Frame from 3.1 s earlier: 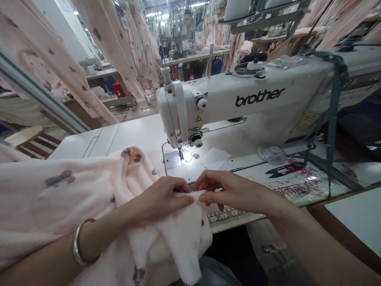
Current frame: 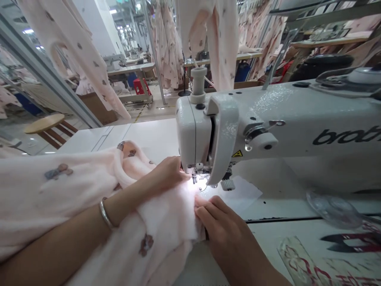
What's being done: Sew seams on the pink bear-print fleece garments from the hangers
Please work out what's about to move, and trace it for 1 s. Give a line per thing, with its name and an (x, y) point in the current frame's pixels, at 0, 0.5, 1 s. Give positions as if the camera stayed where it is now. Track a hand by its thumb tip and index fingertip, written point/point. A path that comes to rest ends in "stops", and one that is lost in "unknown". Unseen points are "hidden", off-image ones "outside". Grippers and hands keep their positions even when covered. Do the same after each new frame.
pink bear-print fleece garment: (110, 207) (111, 209) (79, 228)
right hand: (211, 213)/(196, 222) (208, 219)/(191, 208) (205, 227)/(184, 217)

